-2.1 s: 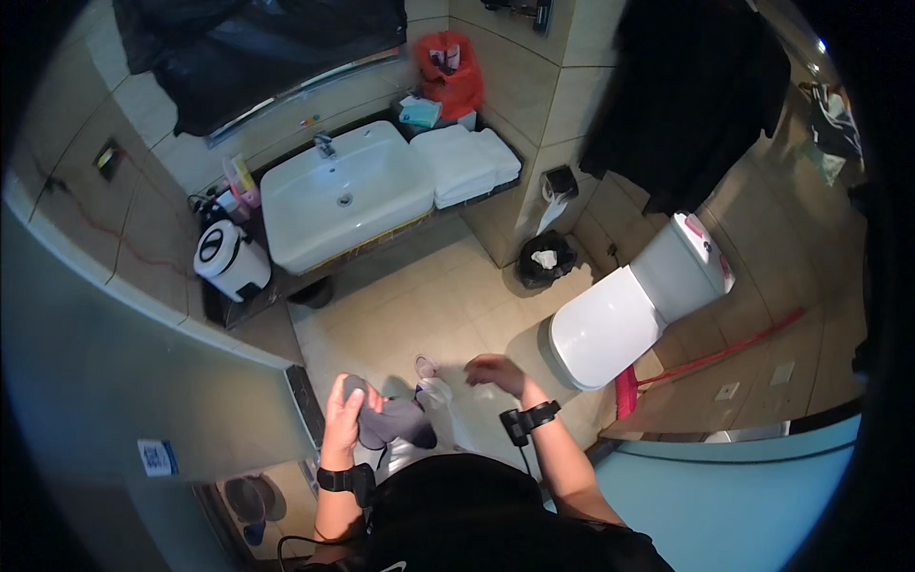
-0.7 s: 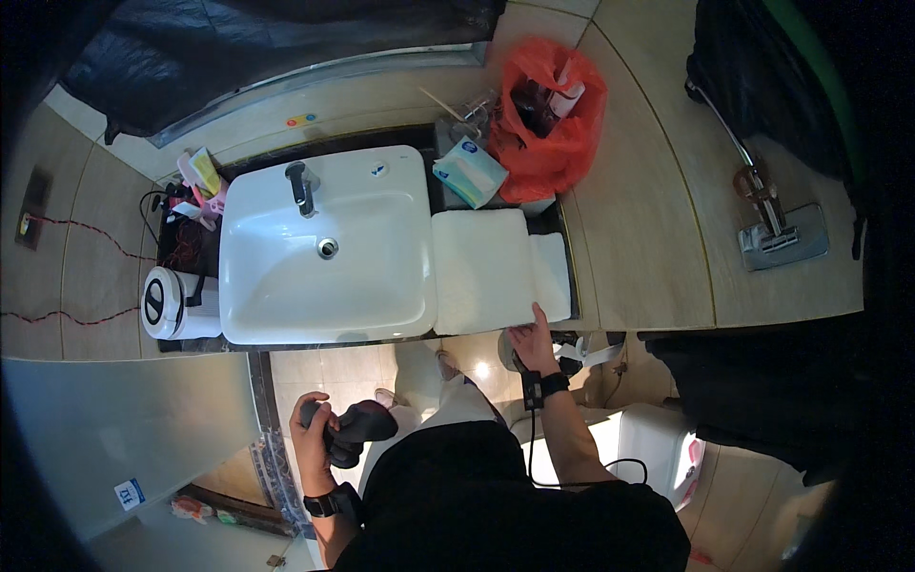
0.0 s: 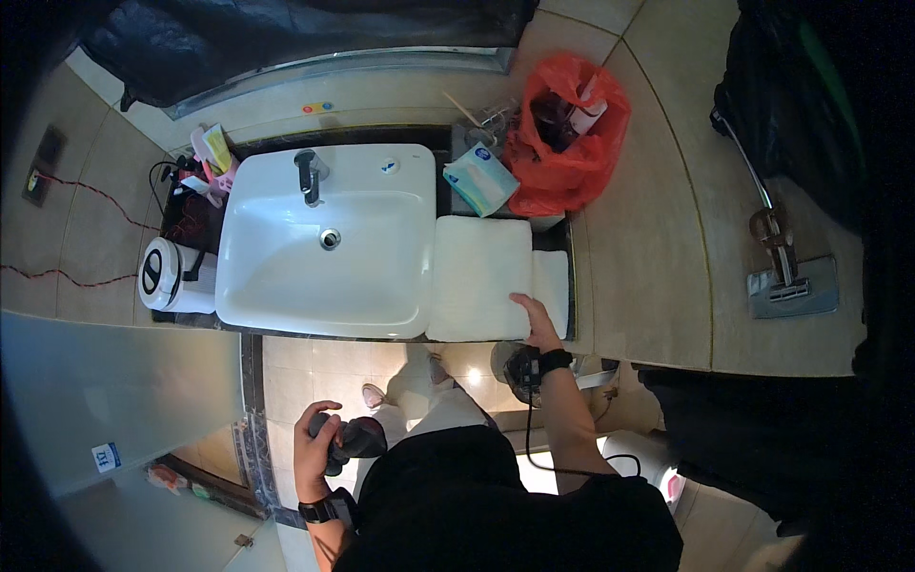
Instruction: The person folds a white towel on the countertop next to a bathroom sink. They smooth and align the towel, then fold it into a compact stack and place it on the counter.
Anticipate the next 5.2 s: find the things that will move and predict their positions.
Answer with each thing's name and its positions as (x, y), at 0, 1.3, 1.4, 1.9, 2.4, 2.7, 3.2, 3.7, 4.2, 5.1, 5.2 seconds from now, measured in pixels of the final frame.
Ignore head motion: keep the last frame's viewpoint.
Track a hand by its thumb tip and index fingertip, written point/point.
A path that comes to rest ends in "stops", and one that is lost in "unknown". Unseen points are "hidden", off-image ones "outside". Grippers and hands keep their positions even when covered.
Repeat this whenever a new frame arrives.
dark gray cloth: (353, 438) (294, 434) (290, 423) (286, 426) (298, 427) (318, 451) (317, 462) (282, 496) (266, 495) (268, 503) (267, 503)
thick fluffy white towel: (479, 276) (323, 530) (322, 524) (322, 528) (330, 531) (334, 535) (335, 549) (333, 554) (332, 558) stops
white hand towel: (550, 286) (550, 286) (550, 286) (550, 286) (546, 286) (548, 284) (293, 384) (313, 428) (317, 444) (322, 446) (326, 445)
left hand: (339, 419)/(339, 410) (256, 394)/(259, 392) (247, 385)/(251, 386) (246, 389)/(249, 390) (262, 391)/(265, 390) (300, 403)/(319, 402) (312, 430)/(300, 402) (274, 467)/(263, 436) (262, 485)/(251, 425) (262, 497)/(253, 432) (262, 492)/(254, 435)
right hand: (514, 296)/(507, 293) (418, 441)/(403, 429) (487, 341)/(484, 335) (528, 317)/(549, 291) (551, 312)/(561, 292) (557, 316)/(563, 292) (360, 426)/(342, 396) (382, 425)/(381, 383) (397, 437)/(380, 383) (423, 415)/(383, 375) (426, 400)/(386, 377)

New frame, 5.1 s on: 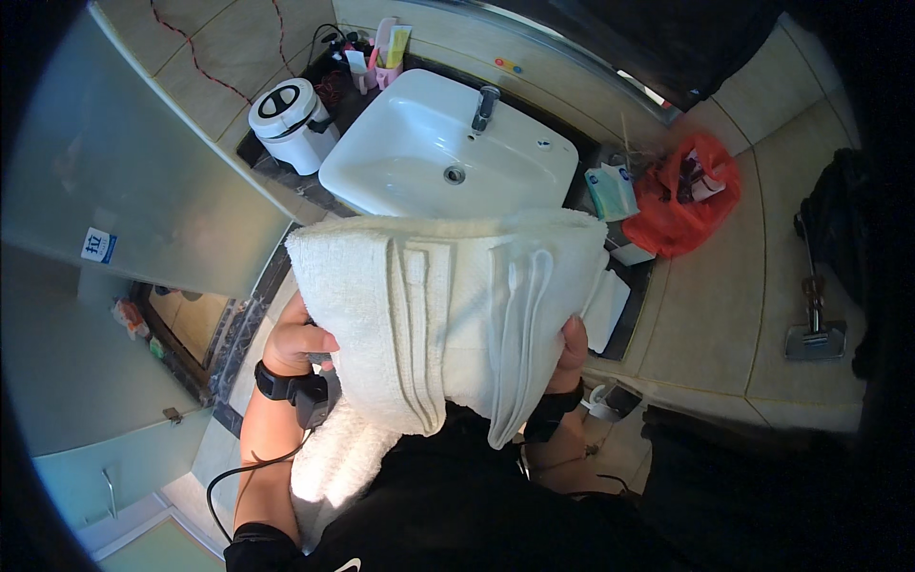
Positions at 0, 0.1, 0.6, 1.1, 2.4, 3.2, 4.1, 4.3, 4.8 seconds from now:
dark gray cloth: (320, 360) (324, 358) (357, 357) (360, 348) hidden hidden (356, 352) (337, 356) (321, 338)
thick fluffy white towel: (340, 465) (341, 466) (346, 457) (344, 455) (345, 444) (342, 453) stops
white hand towel: (450, 315) (454, 316) (424, 293) (388, 279) (418, 227) (419, 285) (417, 264) (416, 277) (393, 294)
left hand: (324, 348)/(355, 274) (333, 339)/(358, 276) (418, 305)/(411, 265) (404, 298)/(399, 265) (360, 294)/(333, 243) (347, 314)/(337, 276) (345, 283)/(324, 245) (359, 281)/(350, 264) (397, 337)/(395, 284)
right hand: (570, 320)/(527, 281) (568, 313)/(527, 286) (490, 277)/(477, 256) (471, 263)/(484, 239) (547, 285)/(534, 236) (597, 317)/(577, 271) (601, 273)/(568, 243) (578, 266)/(556, 247) (475, 283)/(463, 266)

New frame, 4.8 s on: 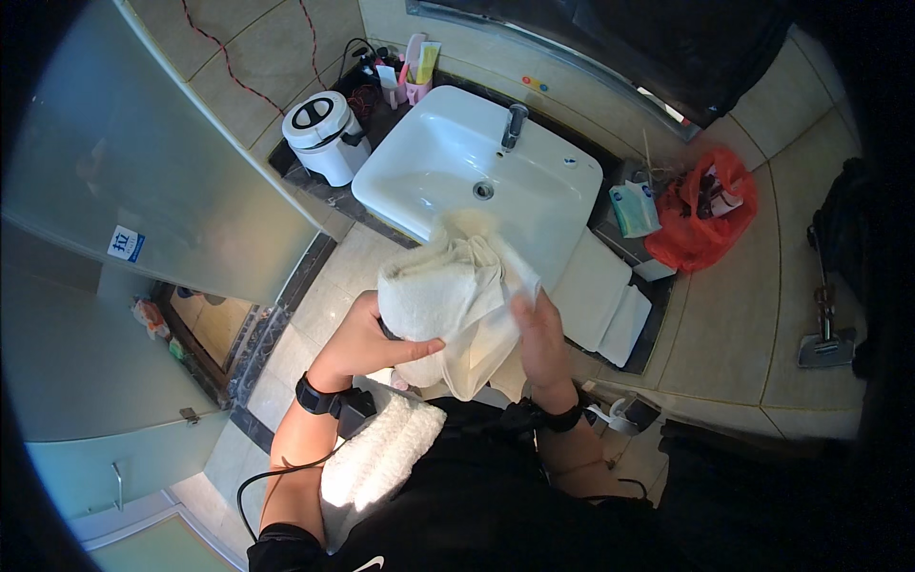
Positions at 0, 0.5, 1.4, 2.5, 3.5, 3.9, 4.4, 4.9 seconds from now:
dark gray cloth: (360, 345) (346, 329) (380, 354) (358, 334) (332, 333) (332, 344) (419, 355) (475, 351)
thick fluffy white towel: (377, 458) (371, 457) (379, 459) (369, 451) (350, 441) (341, 436) (369, 432) (426, 438)
white hand towel: (457, 300) (465, 269) (509, 299) (478, 307) (470, 336) (484, 349) (561, 371) (575, 296)
left hand: (439, 345)/(437, 295) (356, 265)/(361, 255) (419, 310)/(419, 280) (363, 281)/(362, 279) (351, 265)/(348, 264) (366, 316)/(358, 316) (476, 348)/(467, 343) (511, 314)/(509, 316)
right hand: (513, 295)/(500, 279) (597, 262)/(589, 240) (596, 265)/(571, 232) (619, 268)/(599, 245) (613, 341)/(611, 334) (602, 375)/(602, 372) (693, 374)/(693, 364) (608, 240)/(618, 230)

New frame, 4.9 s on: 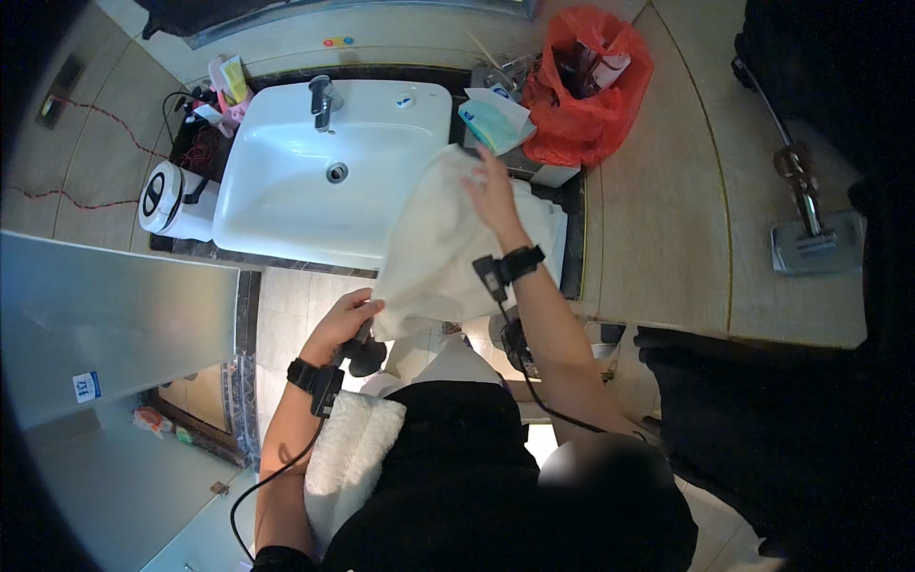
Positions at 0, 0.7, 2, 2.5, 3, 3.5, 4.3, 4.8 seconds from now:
dark gray cloth: (365, 355) (369, 351) (356, 342) (372, 301) (369, 307) (384, 306) (389, 299) (379, 323)
thick fluffy white towel: (350, 458) (340, 463) (314, 444) (326, 436) (329, 426) (342, 425) (349, 419) (345, 431)
white hand towel: (450, 250) (456, 248) (471, 263) (476, 241) (469, 243) (473, 242) (475, 238) (470, 244)
left hand: (383, 302)/(388, 302) (371, 299)/(377, 301) (367, 309)/(380, 297) (375, 268)/(375, 268) (371, 257)/(363, 257) (386, 264)/(376, 250) (390, 251)/(379, 247) (383, 275)/(375, 272)
right hand: (468, 169)/(477, 152) (488, 314)/(488, 298) (531, 351)/(537, 330) (547, 289)/(547, 286) (546, 275)/(552, 278) (539, 283)/(554, 289) (543, 270)/(550, 266) (536, 268)/(554, 253)

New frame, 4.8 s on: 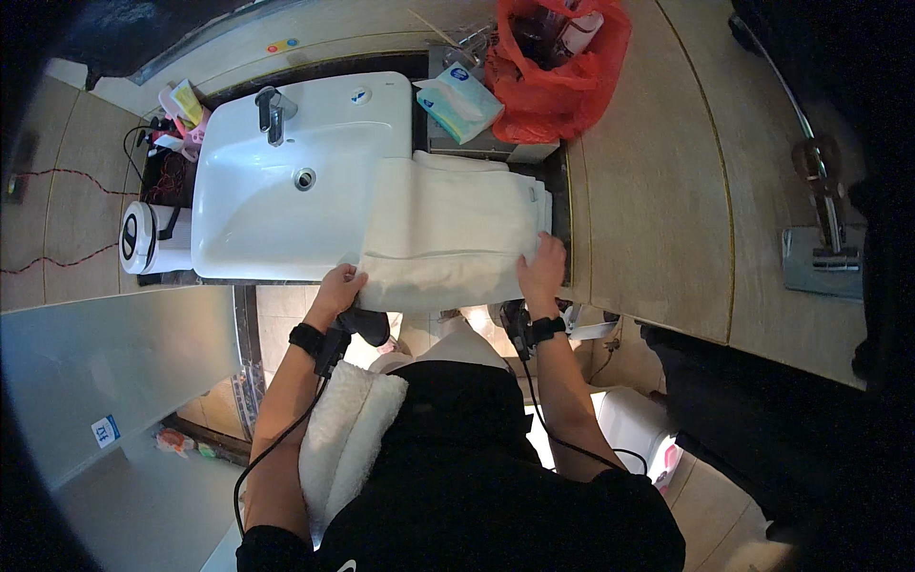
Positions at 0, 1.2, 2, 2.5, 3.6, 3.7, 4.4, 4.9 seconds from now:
dark gray cloth: (367, 326) (380, 315) (376, 303) (374, 303) (380, 319) (377, 322) (383, 318) (386, 315)
white hand towel: (450, 236) (448, 248) (455, 259) (449, 260) (457, 249) (454, 249) (465, 266) (453, 265)
left hand: (365, 278)/(358, 274) (373, 275)/(377, 261) (379, 254)/(376, 257) (378, 251)/(370, 251) (379, 283)/(366, 264) (378, 285)/(370, 271) (382, 266)/(392, 268) (382, 272)/(386, 268)
right hand: (523, 253)/(540, 237) (415, 262)/(397, 245) (510, 264)/(516, 243) (513, 247)/(517, 220) (404, 242)/(403, 217) (406, 242)/(403, 220) (407, 316)/(391, 288) (525, 258)/(526, 239)

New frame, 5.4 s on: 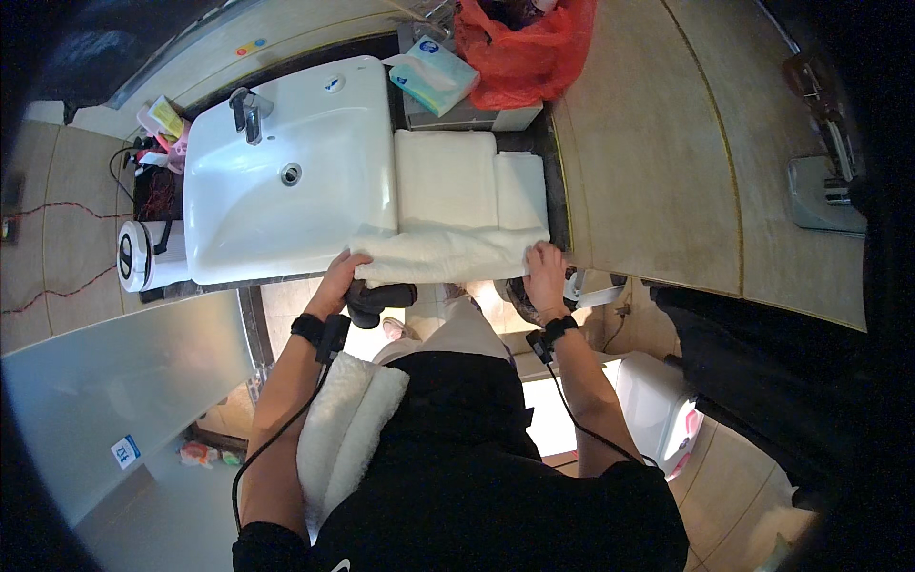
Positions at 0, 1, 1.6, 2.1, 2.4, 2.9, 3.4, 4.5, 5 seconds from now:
dark gray cloth: (380, 299) (376, 320) (331, 347) (338, 346) (337, 350) (340, 352) stops
thick fluffy white towel: (346, 426) (338, 433) (338, 446) (342, 447) (345, 449) (350, 453) (349, 458) stops
white hand towel: (450, 255) (430, 281) (363, 312) (367, 314) (365, 314) (371, 316) (376, 320) (372, 321) (366, 317)
white hand towel: (520, 192) (520, 192) (522, 201) (492, 208) (439, 214) (443, 209) (469, 195) (470, 191) (449, 198)
left hand: (366, 256)/(371, 249) (370, 283)/(379, 263) (346, 323)/(360, 289) (356, 321)/(369, 292) (352, 323)/(363, 296) (354, 324)/(364, 297) (355, 326)/(364, 300) (354, 330)/(360, 303) (344, 325)/(351, 297)
right hand: (528, 272)/(530, 256) (525, 244)/(541, 242) (533, 216)/(526, 223) (509, 243)/(516, 225) (479, 233)/(512, 221) (489, 213)/(495, 200) (519, 207)/(538, 191) (532, 185)/(540, 180) (473, 227)/(473, 209)

